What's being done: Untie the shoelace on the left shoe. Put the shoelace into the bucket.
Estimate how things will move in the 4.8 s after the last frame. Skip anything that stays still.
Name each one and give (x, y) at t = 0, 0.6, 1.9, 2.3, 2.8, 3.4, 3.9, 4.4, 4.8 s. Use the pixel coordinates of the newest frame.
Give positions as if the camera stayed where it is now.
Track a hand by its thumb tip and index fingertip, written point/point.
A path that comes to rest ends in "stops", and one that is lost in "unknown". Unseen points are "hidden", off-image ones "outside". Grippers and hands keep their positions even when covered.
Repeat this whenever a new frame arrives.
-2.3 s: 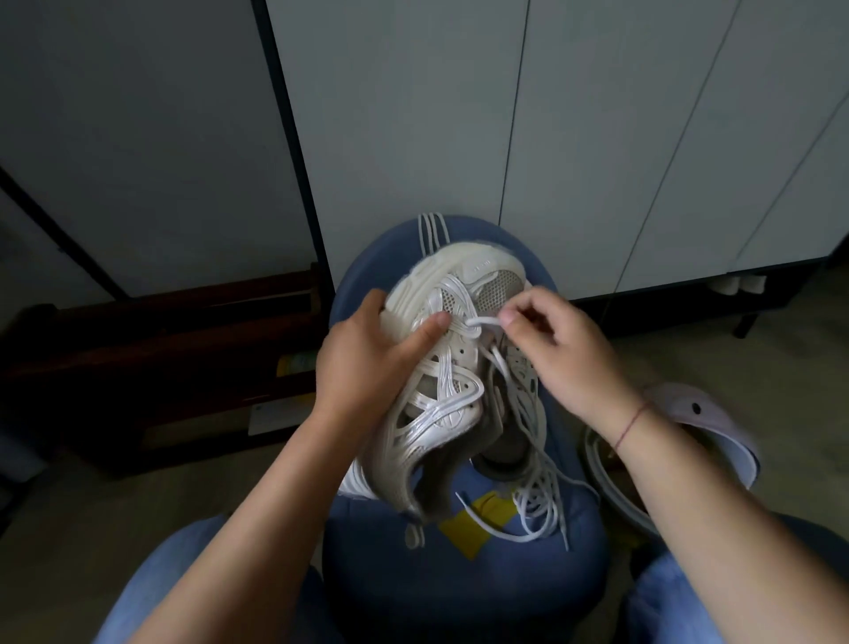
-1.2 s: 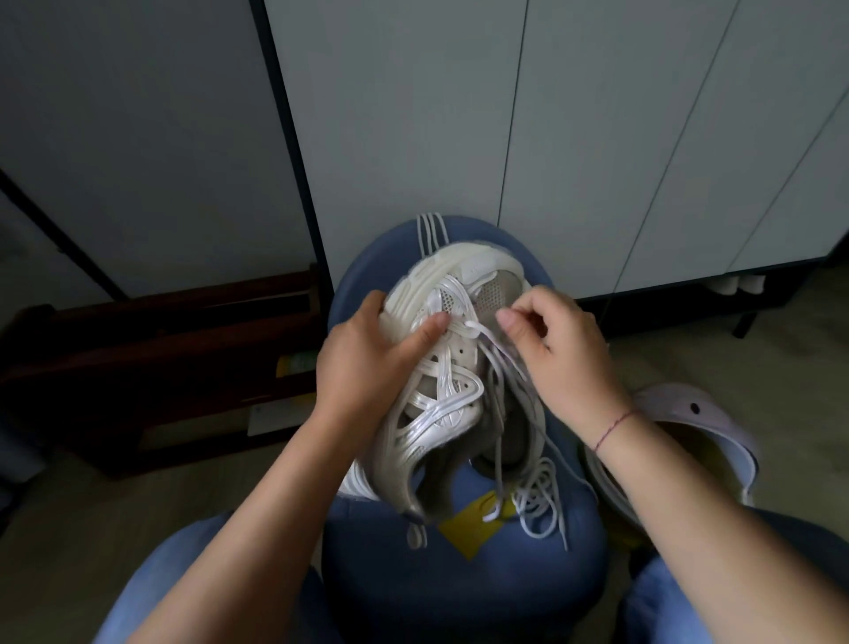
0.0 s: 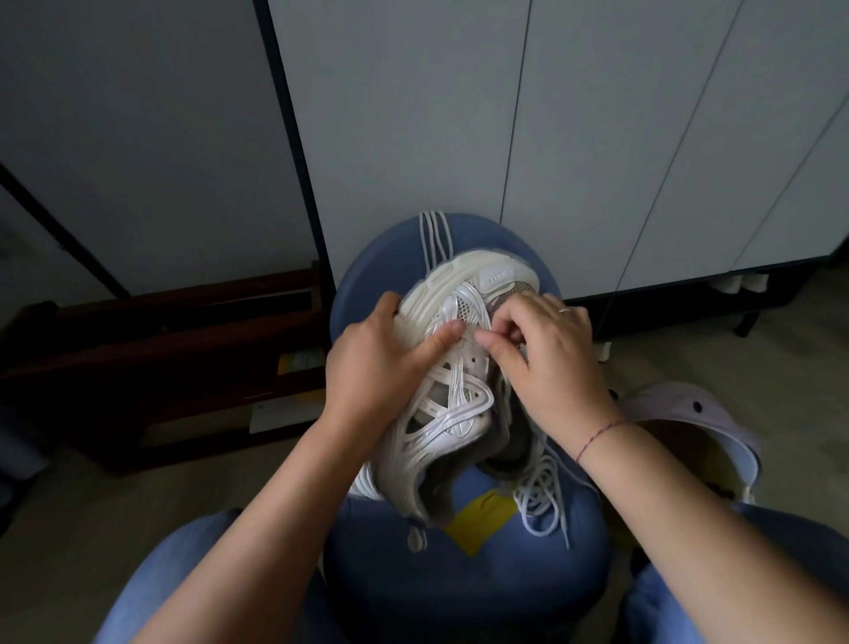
white and silver sneaker: (443, 382) (443, 382) (442, 386) (427, 376) (385, 351) (382, 348) (335, 331) (294, 334) (298, 335)
white shoelace: (504, 348) (492, 332) (505, 349) (555, 364) (580, 395) (588, 389) (574, 404) (551, 386) (537, 406)
left hand: (465, 317)/(409, 323) (463, 315)/(409, 322) (465, 322)/(408, 317) (424, 301)/(395, 307) (369, 277)/(351, 287) (359, 274)/(343, 282) (294, 261)/(286, 285) (242, 266)/(243, 292) (242, 266)/(247, 292)
right hand: (480, 324)/(501, 334) (478, 322)/(503, 333) (475, 327)/(501, 340) (561, 254)/(559, 283) (572, 272)/(586, 294) (584, 274)/(591, 301) (680, 315)/(669, 315) (684, 467)/(683, 498) (703, 461)/(728, 505)

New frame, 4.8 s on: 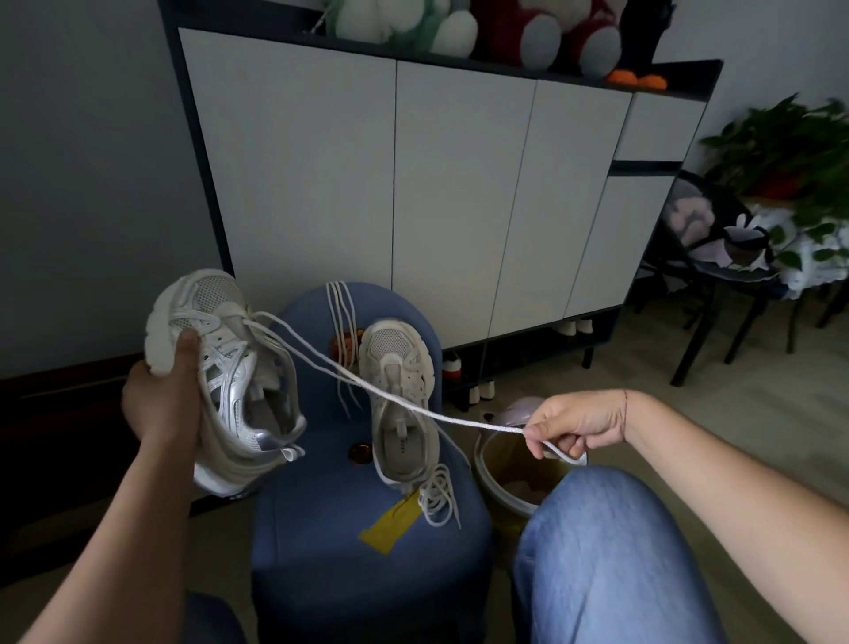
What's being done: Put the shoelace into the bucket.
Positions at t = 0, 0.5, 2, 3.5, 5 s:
white and silver sneaker: (228, 381) (251, 387) (311, 397) (343, 396) (354, 398)
white shoelace: (418, 409) (431, 343) (424, 373) (425, 357) (453, 358)
left hand: (185, 325)/(179, 350) (208, 328)/(203, 353) (290, 335)/(278, 350) (320, 342)/(324, 352) (334, 343)/(335, 358)
right hand: (517, 425)/(533, 449) (540, 314)/(542, 326) (467, 317)/(458, 338) (402, 353)/(414, 374) (458, 311)/(456, 326)

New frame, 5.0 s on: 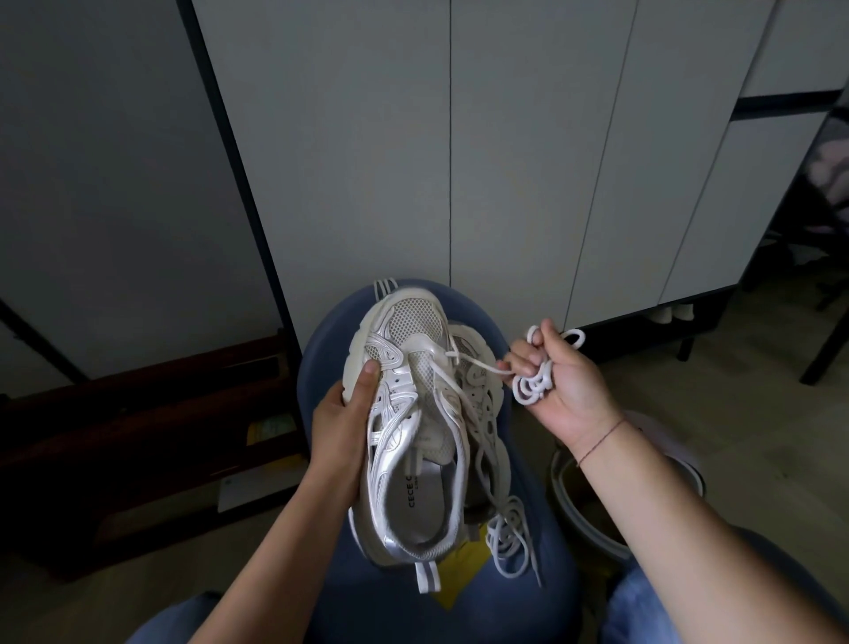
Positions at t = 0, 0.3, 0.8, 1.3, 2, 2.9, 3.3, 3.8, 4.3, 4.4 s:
white and silver sneaker: (407, 428) (406, 428) (395, 422) (404, 428) (428, 451) (375, 433) (380, 428) (378, 418) stops
white shoelace: (532, 380) (528, 365) (543, 367) (511, 371) (529, 385) (512, 429) (514, 432) (552, 488) (614, 581) (613, 581)
left hand: (381, 362)/(385, 375) (379, 363)/(383, 379) (362, 357)/(374, 371) (377, 362)/(381, 372) (409, 380)/(409, 382) (352, 390)/(365, 404) (359, 386)/(374, 401) (384, 412)/(363, 422) (558, 569)/(518, 513) (556, 553)/(516, 500)
right hand: (537, 317)/(536, 340) (483, 351)/(480, 366) (552, 312)/(555, 339) (472, 371)/(474, 382) (493, 337)/(512, 359) (477, 388)/(453, 395) (478, 390)/(474, 404) (532, 433)/(526, 453) (614, 512)/(599, 527) (612, 517)/(599, 533)

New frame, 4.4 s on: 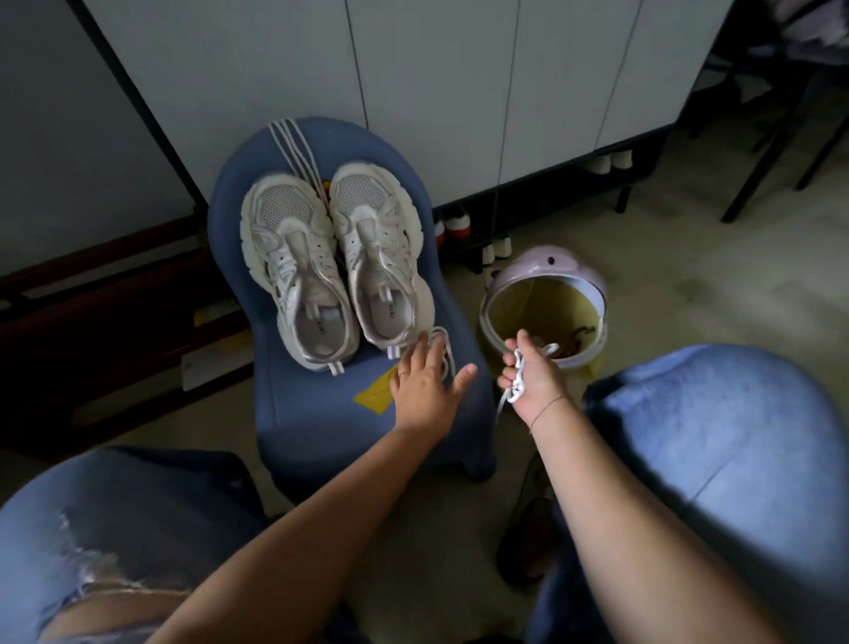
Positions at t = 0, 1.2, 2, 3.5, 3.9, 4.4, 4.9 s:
white shoelace: (516, 377) (524, 335) (546, 288) (554, 298) (543, 316) (529, 338) (519, 335)
white shoelace: (442, 351) (497, 307) (534, 299) (539, 299) (535, 323) (524, 343) (519, 334)
left hand: (469, 361)/(438, 329) (507, 281)/(511, 284) (529, 272)/(533, 261) (509, 268)/(513, 285) (536, 243)/(517, 234) (535, 250)/(518, 247) (520, 231)/(512, 234)
right hand: (519, 330)/(506, 343) (538, 282)/(506, 302) (547, 262)/(525, 263) (564, 273)/(545, 273) (542, 295)/(535, 293) (528, 311)/(530, 314) (565, 300)/(558, 299)

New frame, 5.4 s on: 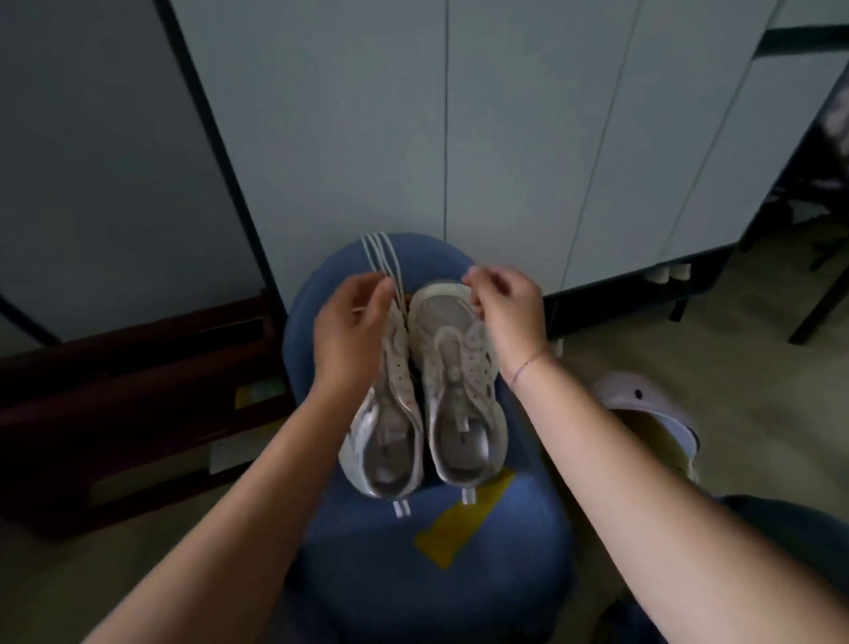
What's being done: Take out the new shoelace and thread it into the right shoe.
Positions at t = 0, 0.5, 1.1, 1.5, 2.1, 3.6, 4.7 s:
cream shoelace: (391, 259) (391, 259) (411, 175) (392, 89) outside (422, 102) (493, 277)
left hand: (383, 279)/(386, 278) (353, 275)/(325, 256) (351, 278)/(323, 253) (347, 187)/(340, 182) (415, 111)/(430, 136) (400, 230)/(402, 230) (441, 304)/(457, 331)
right hand: (468, 266)/(461, 280) (381, 238)/(384, 231) (394, 109)/(386, 115) outside outside outside (501, 198)/(482, 222)

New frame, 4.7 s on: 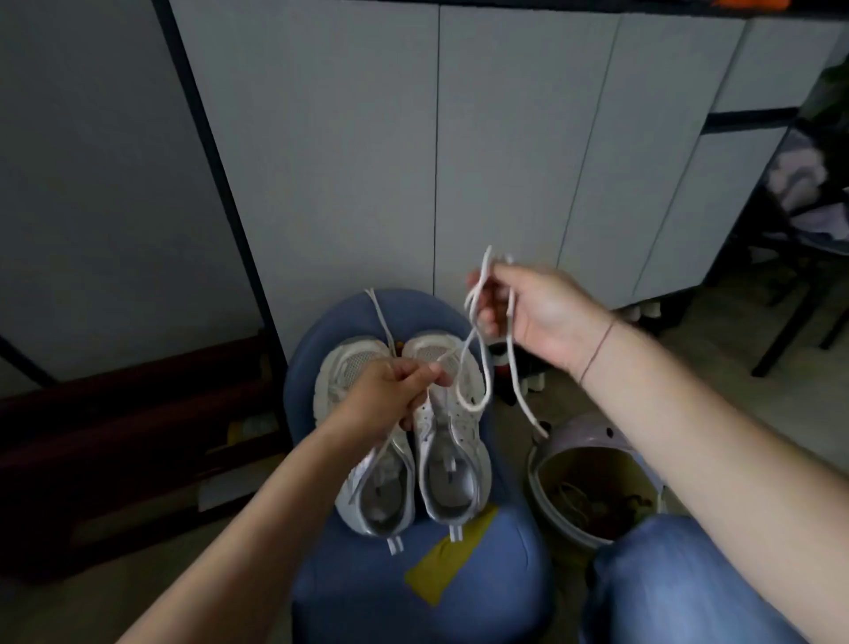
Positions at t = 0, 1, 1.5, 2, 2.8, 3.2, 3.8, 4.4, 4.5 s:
cream shoelace: (478, 339) (461, 453) (462, 474) (467, 481) (472, 494) stops
left hand: (432, 360)/(446, 385) (436, 395)/(443, 414) (437, 412)/(449, 407) (451, 407)/(452, 408) (449, 396)/(461, 399) (446, 392)/(459, 390) (443, 394)/(460, 392) (428, 378)/(460, 391) (428, 381)/(457, 391)
right hand: (484, 273)/(467, 296) (483, 384)/(481, 392) (459, 408)/(451, 366) (452, 414)/(451, 404) (468, 376)/(464, 378) (467, 380)/(468, 383) (457, 380)/(462, 376) (440, 404)/(456, 380) (448, 404)/(459, 380)

